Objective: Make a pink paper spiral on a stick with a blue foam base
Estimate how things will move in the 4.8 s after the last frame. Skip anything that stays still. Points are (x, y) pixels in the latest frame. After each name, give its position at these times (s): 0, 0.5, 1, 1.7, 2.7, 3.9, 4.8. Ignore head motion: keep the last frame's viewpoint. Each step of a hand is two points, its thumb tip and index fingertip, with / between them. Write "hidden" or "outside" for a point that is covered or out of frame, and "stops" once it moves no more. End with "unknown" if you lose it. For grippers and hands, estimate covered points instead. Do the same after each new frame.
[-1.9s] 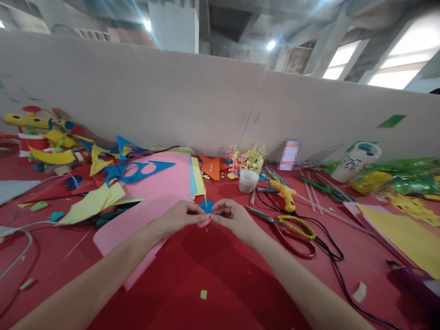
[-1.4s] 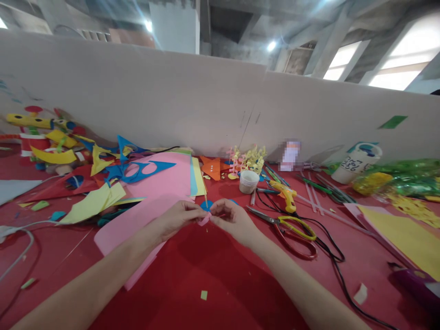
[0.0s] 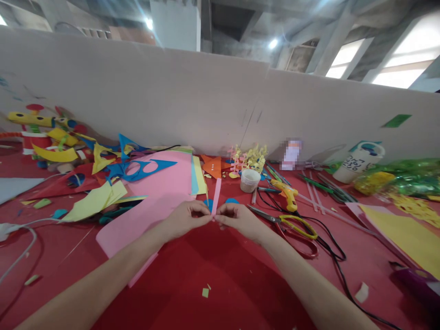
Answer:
pink paper strip: (217, 198) (229, 205) (226, 206) (219, 215) (219, 233) (217, 236) (216, 220)
left hand: (211, 218)/(211, 223) (219, 224)/(219, 228) (216, 225)/(218, 228) (218, 228)/(222, 232) (221, 227)/(216, 240) (223, 230)/(216, 244) (222, 228)/(222, 229)
right hand: (213, 218)/(216, 218) (222, 224)/(226, 227) (225, 225)/(220, 225) (227, 228)/(223, 229) (225, 227)/(225, 230) (222, 229)/(224, 234) (226, 231)/(225, 231)

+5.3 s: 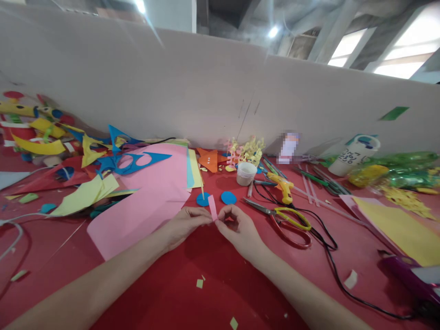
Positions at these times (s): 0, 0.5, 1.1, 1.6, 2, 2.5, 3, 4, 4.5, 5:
pink paper strip: (213, 208) (215, 204) (219, 204) (219, 203) (217, 206) (217, 215) (210, 233) stops
left hand: (215, 221)/(216, 223) (216, 220)/(216, 225) (216, 222)/(215, 226) (213, 218)/(214, 223) (212, 219)/(216, 223) (215, 219)/(216, 223) (216, 220)/(215, 226) (218, 223)/(213, 232) (217, 223)/(210, 233) (216, 222)/(207, 232)

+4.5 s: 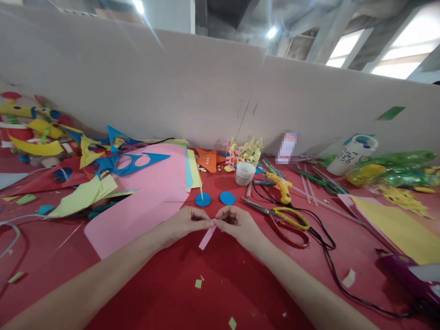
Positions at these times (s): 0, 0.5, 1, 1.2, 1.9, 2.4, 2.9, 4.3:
pink paper strip: (208, 236) (207, 235) (207, 234) (206, 230) (214, 212) (214, 211) stops
left hand: (216, 224)/(209, 233) (215, 222)/(206, 233) (215, 222)/(208, 230) (213, 216)/(208, 225) (213, 220)/(212, 226) (213, 220)/(214, 226) stops
right hand: (215, 223)/(218, 219) (215, 223)/(217, 219) (216, 221)/(217, 219) (218, 227)/(209, 223) (216, 220)/(218, 218) (217, 219)/(218, 216) (218, 217)/(222, 220) (221, 220)/(216, 220)

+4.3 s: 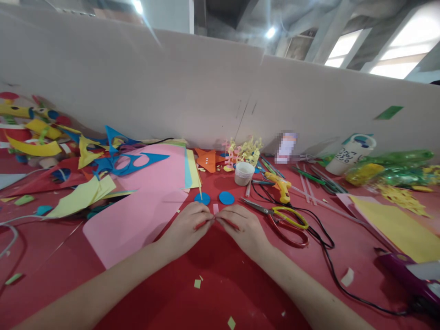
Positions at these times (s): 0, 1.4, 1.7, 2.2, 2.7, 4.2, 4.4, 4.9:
pink paper strip: (216, 210) (211, 224) (211, 222) (211, 226) (209, 217) (215, 216) stops
right hand: (220, 220)/(214, 220) (218, 217)/(219, 214) (216, 218)/(216, 222) (214, 222)/(213, 227) (217, 225)/(214, 222) (219, 213)/(218, 213) (218, 216)/(219, 213) (220, 214)/(223, 210)

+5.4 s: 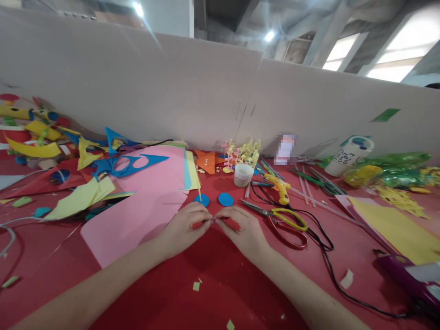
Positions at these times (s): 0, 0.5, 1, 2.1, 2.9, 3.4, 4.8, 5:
pink paper strip: (214, 218) (215, 217) (212, 227) (215, 214) stops
right hand: (218, 221)/(214, 221) (219, 221)/(214, 222) (215, 223)/(216, 225) (218, 220)/(222, 219) (220, 215)/(226, 218) (220, 216)/(225, 219) stops

